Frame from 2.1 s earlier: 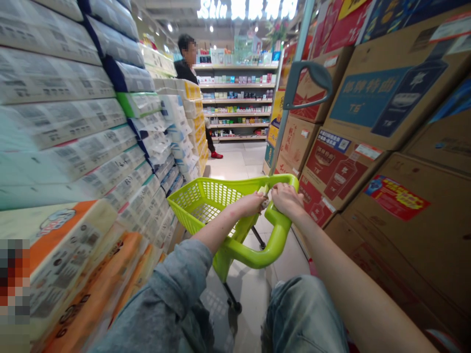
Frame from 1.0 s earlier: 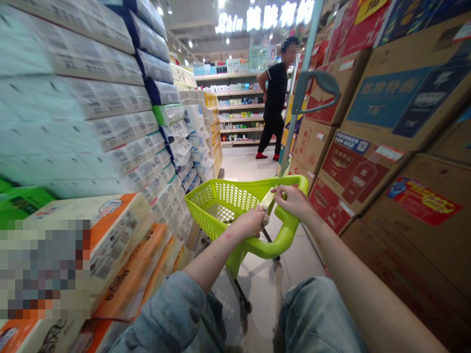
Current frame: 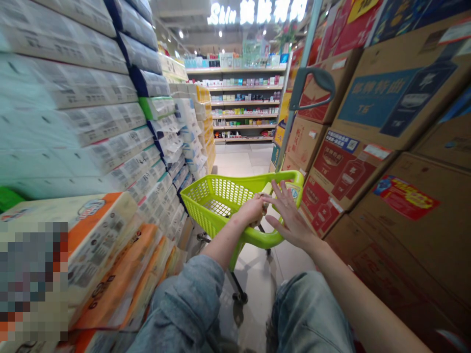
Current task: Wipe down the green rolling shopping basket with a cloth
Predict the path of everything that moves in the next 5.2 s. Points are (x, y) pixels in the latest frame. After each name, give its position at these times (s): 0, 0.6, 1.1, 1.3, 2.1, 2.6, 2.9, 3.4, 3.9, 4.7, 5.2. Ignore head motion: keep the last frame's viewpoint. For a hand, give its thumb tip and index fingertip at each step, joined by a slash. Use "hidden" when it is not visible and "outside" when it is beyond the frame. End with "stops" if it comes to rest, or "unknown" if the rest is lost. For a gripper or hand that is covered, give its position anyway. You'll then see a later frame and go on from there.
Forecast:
green rolling shopping basket: (237, 208) (237, 207) (237, 203) (234, 203) (229, 204) (232, 201) (239, 201) (245, 195) stops
patterned wiping cloth: (261, 206) (249, 214) (246, 213) (239, 213) (227, 222) (225, 216) (245, 222) (244, 208) (261, 203) (250, 204) (255, 201)
left hand: (266, 211)/(269, 204) (249, 213)/(252, 214) (245, 213)/(244, 215) (233, 211)/(232, 214) (225, 237)/(227, 220) (229, 235)/(228, 217) (246, 243)/(248, 223) (246, 223)/(249, 208) (265, 208)/(263, 200) (275, 201)/(274, 192) (283, 200)/(282, 189)
right hand: (268, 217)/(262, 204) (264, 208)/(257, 199) (263, 201)/(258, 196) (259, 201)/(254, 196) (256, 200)/(250, 200) (249, 200)/(245, 201) (254, 199)/(247, 198) (279, 187)/(275, 182) (279, 186)/(273, 184) (287, 174)/(275, 186) unknown

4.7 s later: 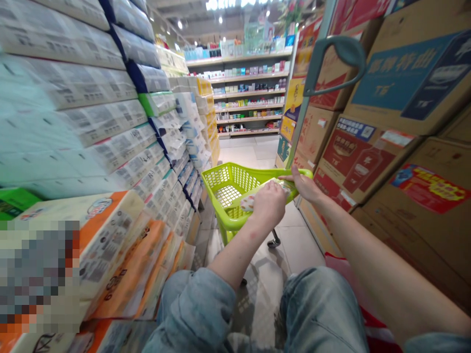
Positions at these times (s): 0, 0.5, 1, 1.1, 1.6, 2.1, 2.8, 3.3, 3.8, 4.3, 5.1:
patterned wiping cloth: (254, 200) (259, 196) (264, 192) (259, 203) (218, 212) (239, 212) (254, 208) (243, 207) (236, 219) (227, 207) (246, 202)
left hand: (280, 196)/(279, 187) (289, 195)/(288, 184) (275, 204)/(277, 191) (269, 215)/(275, 200) (227, 228)/(230, 212) (244, 214)/(238, 223) (256, 206)/(249, 215) (239, 203)/(247, 211) (239, 226)/(246, 220) (233, 208)/(236, 204) (246, 199)/(247, 207)

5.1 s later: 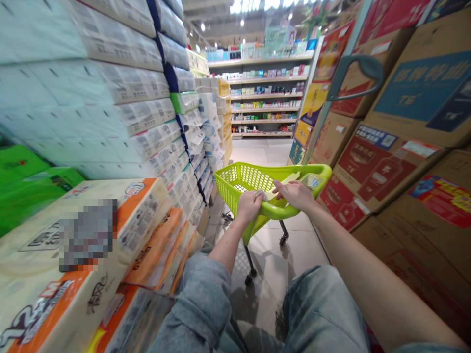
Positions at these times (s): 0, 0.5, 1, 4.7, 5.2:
patterned wiping cloth: (262, 197) (266, 195) (268, 194) hidden (254, 222)
right hand: (273, 182)/(273, 195) (273, 190)/(279, 193) (275, 192)/(277, 189) (259, 196)/(265, 194) (262, 199)/(267, 196)

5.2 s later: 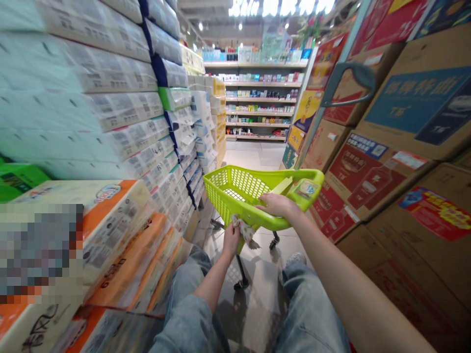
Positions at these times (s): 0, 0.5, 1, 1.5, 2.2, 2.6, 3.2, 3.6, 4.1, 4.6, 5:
green rolling shopping basket: (252, 198) (255, 201) (260, 202) (261, 202) (261, 200) (261, 201) (263, 208) (265, 210) (268, 213) (267, 212) (265, 212)
patterned wiping cloth: (244, 230) (236, 221) (252, 218) (248, 217) (251, 207) (258, 209) (274, 215) (235, 213) (253, 218) (226, 210) (244, 212)
left hand: (238, 225)/(242, 226) (235, 218)/(235, 218) (249, 220)/(250, 211) (246, 222)/(248, 211) (248, 213)/(258, 206) (253, 216)/(261, 210) (269, 220)/(271, 214) (235, 217)/(237, 214) (252, 222)/(255, 218) (224, 216)/(228, 206) (244, 227)/(244, 207)
right hand: (254, 206)/(259, 202) (257, 209)/(262, 205) (266, 210)/(269, 205) (267, 210)/(269, 206) (264, 211)/(260, 207) (270, 208)/(269, 204) (280, 201)/(281, 207) (290, 205)/(288, 206) (288, 209)/(289, 206) (276, 212)/(277, 215) (269, 216)/(275, 221)

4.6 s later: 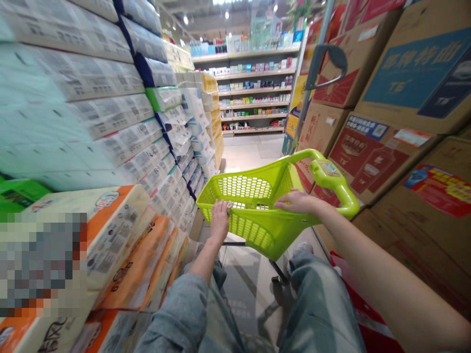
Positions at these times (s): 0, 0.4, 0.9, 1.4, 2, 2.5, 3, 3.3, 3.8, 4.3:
patterned wiping cloth: (226, 207) (244, 207) (277, 234) (274, 246) (250, 235) (246, 230) (243, 226) (248, 237) (250, 238) (253, 239)
left hand: (225, 212)/(228, 202) (245, 222)/(243, 202) (279, 247)/(281, 227) (273, 248)/(279, 238) (240, 230)/(240, 226) unknown
right hand: (275, 204)/(277, 207) (269, 208)/(275, 213) (269, 208)/(274, 212) (269, 209)/(274, 212) (266, 211)/(271, 214) (266, 210)/(271, 213) (261, 206)/(270, 211) stops

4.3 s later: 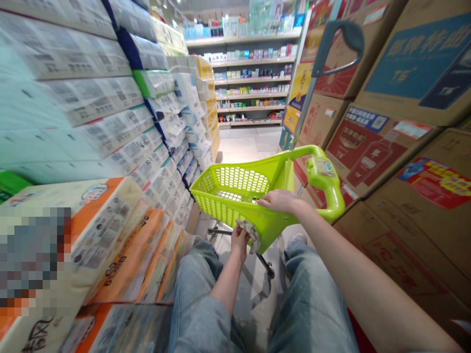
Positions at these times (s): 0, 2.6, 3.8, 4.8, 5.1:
patterned wiping cloth: (249, 232) hidden (226, 213) (226, 209) (230, 208)
right hand: (255, 201)/(264, 206) (262, 203)/(266, 206) (264, 203)/(267, 205) (271, 204)/(272, 204) (274, 201)/(275, 200)

